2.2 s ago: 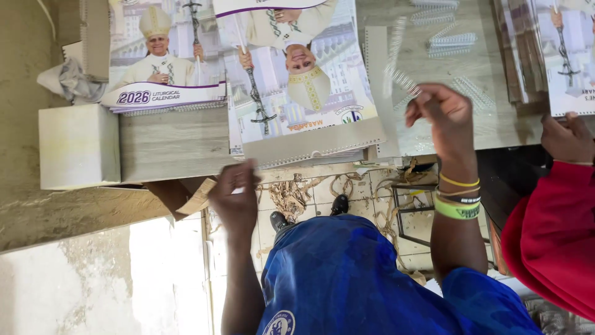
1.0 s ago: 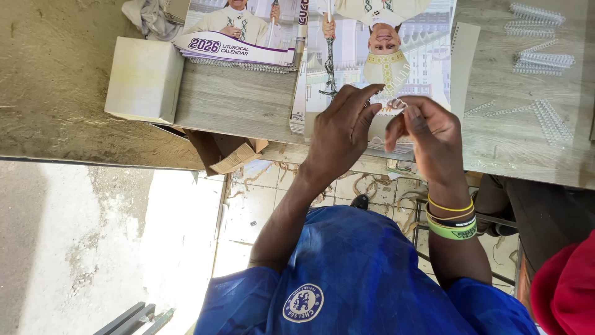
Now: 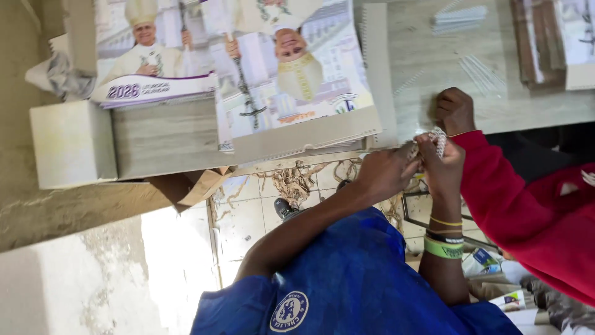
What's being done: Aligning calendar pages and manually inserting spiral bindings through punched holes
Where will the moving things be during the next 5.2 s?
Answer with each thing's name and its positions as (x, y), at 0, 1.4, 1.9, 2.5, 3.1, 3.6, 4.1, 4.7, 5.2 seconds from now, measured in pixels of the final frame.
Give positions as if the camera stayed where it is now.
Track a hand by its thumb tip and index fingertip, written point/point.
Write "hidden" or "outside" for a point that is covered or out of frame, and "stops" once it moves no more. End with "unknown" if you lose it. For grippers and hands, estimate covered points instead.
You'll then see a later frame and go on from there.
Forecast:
calendar with pope cover: (290, 58) (297, 73) (298, 77) (300, 75) (300, 75) (299, 70) (305, 72) stops
punched grey cardboard strip: (307, 136) (302, 137) (306, 138) (309, 138) (312, 139) (313, 137) stops
white wire spiral binding: (435, 142) (280, 134) (280, 135) (272, 139) (266, 165) (288, 156) stops
left hand: (417, 165)/(416, 142) (248, 164)/(256, 163) (245, 168)/(256, 156) (250, 164)/(255, 156) (250, 162)/(258, 155) (258, 162)/(258, 153) (256, 162)/(257, 154) (260, 163)/(264, 163) (259, 155)/(265, 163)
right hand: (421, 136)/(419, 141) (275, 151)/(268, 127) (279, 156)/(274, 133) (274, 149)/(264, 127) (271, 168)/(250, 169) (269, 194)/(272, 195) (283, 155)/(285, 163) (316, 149)/(314, 155) (314, 135)/(310, 164)

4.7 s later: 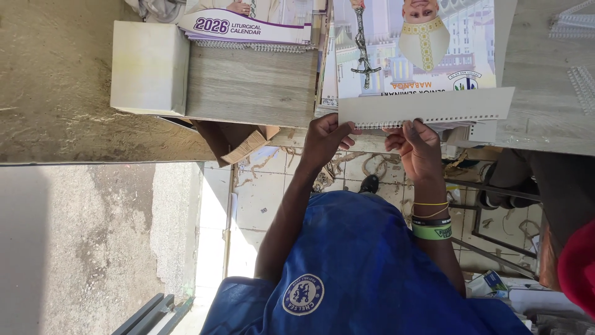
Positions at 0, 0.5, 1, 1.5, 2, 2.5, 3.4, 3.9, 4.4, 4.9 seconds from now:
calendar with pope cover: (416, 39) (423, 41) (449, 26) (481, 12) (486, 24) (450, 38) (432, 41) (439, 40) outside outside
punched grey cardboard strip: (424, 108) (427, 108) (432, 105) (422, 111) (435, 110) (419, 113) (405, 120) (410, 123) (298, 87) (226, 21)
white wire spiral binding: (379, 126) (382, 124) (380, 120) (374, 122) (383, 123) (367, 126) (359, 132) (362, 133) (248, 106) (193, 26)
white wire spiral binding: hidden hidden hidden (536, 54) (545, 83) (453, 131) (437, 137) (442, 140) (348, 106) (254, 32)
left hand: (352, 125)/(354, 126) (359, 115)/(358, 126) (379, 121)/(382, 131) (355, 118)/(362, 133) (393, 118)/(391, 136) (390, 117)/(392, 135) (398, 134)/(395, 143) (400, 133)/(394, 142) (250, 90)/(248, 113) (208, 25)/(203, 33)
right hand: (405, 124)/(400, 131) (413, 109)/(395, 139) (396, 117)/(378, 147) (507, 50)/(516, 45) (500, 90)/(497, 76) (424, 138)/(413, 137) (449, 129)/(441, 140) (441, 132)/(424, 159) (357, 100)/(334, 132) (270, 26)/(271, 37)

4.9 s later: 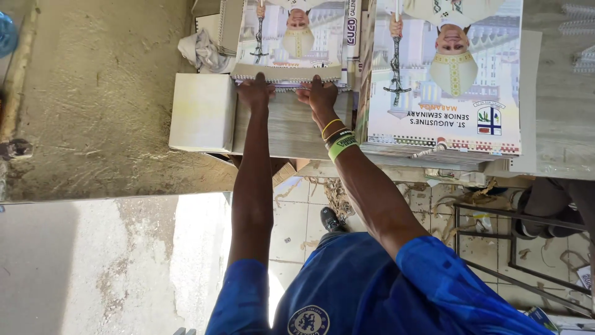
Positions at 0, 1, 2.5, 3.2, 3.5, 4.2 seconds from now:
calendar with pope cover: (444, 63) (444, 63) (461, 50) (519, 0) (523, 3) (483, 36)
left hand: (263, 75)/(257, 81) (421, 149)/(422, 135) (424, 119)/(435, 117) outside (484, 25)/(465, 10) (451, 89)/(437, 91)
right hand: (318, 74)/(318, 83) (378, 202)/(366, 200) outside/(521, 113) outside outside outside

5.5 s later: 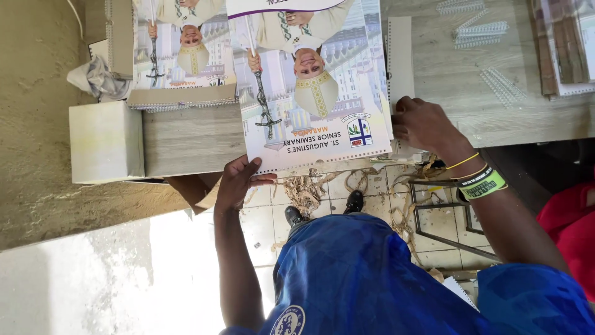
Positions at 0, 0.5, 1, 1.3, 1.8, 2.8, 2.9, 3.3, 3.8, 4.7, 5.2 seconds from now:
calendar with pope cover: (309, 67) (310, 66) (310, 65) (308, 67) (306, 70) (310, 89) (312, 86) (306, 74) (305, 66) (309, 72) (313, 88)
punched grey cardboard strip: (401, 74) (400, 77) (397, 78) (401, 80) (362, 105) (328, 150) (330, 148) (322, 150) (320, 149) (324, 149) (331, 147)
white wire spiral binding: hidden hidden hidden hidden hidden hidden hidden hidden (490, 81) (440, 91) (284, 174)
right hand: (402, 132)/(397, 124) (395, 138)/(392, 124) (396, 137)/(398, 125) (410, 130)/(400, 116) (441, 133)/(413, 127) (404, 135)/(390, 133) (402, 134)/(389, 132) (550, 65)/(526, 58) (482, 81)/(489, 79) (446, 98)/(439, 94) (299, 178)/(281, 177)

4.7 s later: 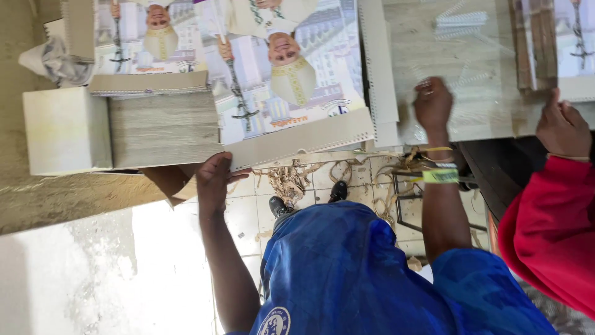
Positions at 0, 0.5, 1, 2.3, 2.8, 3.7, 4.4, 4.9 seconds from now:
calendar with pope cover: (284, 58) (272, 80) (250, 83) (276, 59) (285, 58) (268, 81) (275, 66) (269, 65)
punched grey cardboard strip: (299, 140) (297, 140) (284, 146) (294, 141) (289, 144) (284, 144) (287, 142) (285, 151)
white wire spiral binding: (420, 82) (183, 190) (192, 187) (250, 161) (265, 158) (232, 162) (244, 160) (235, 170)
white wire spiral binding: hidden hidden hidden (461, 117) (468, 91) (305, 159) (322, 152) (325, 160)
left hand: (227, 157)/(233, 158) (231, 152)/(242, 153) (249, 164)/(244, 149) (264, 156)/(270, 159) (266, 149)/(272, 161) (303, 147)/(306, 153) (311, 155)/(309, 151) (281, 153)/(291, 164)
right hand: (425, 89)/(419, 85) (270, 169)/(251, 169) (269, 171)/(249, 169) (365, 160)/(355, 165) (469, 100)/(461, 100) (309, 157)/(311, 155) (351, 141)/(348, 151) (346, 146)/(335, 174)

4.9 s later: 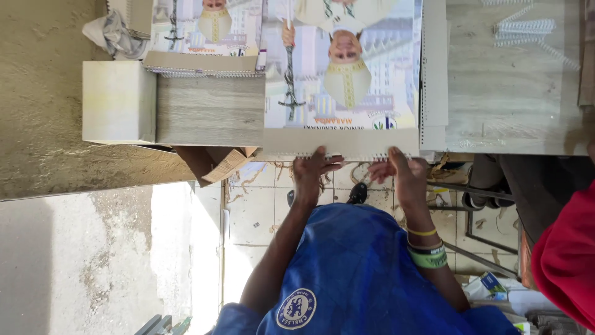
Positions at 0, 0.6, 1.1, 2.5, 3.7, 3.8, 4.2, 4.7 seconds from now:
calendar with pope cover: (341, 58) outside (158, 14) (190, 3) stops
calendar with pope cover: hidden (350, 41) (350, 41) (347, 35) (382, 12) (381, 3) (381, 20) (360, 47)
punched grey cardboard strip: (340, 144) (163, 58) (168, 65) (185, 62) stops
white wire spiral binding: (303, 155) (138, 69) (153, 72) (163, 70) stops
white wire spiral binding: (383, 156) (204, 73) (198, 74) (214, 74) stops
left hand: (324, 147)/(332, 159) (156, 59)/(155, 72) (168, 56)/(170, 77) (314, 111)/(312, 112) (290, 37)/(278, 20) (284, 38)/(278, 24) (272, 52)/(284, 38) (282, 138)/(293, 142)
right hand: (394, 147)/(377, 174) (227, 65)/(216, 76) (228, 62)/(223, 72) (467, 40)/(395, 58) (480, 38)/outside (456, 53)/(480, 14) (440, 68)/(440, 67) (418, 64)/(412, 63)

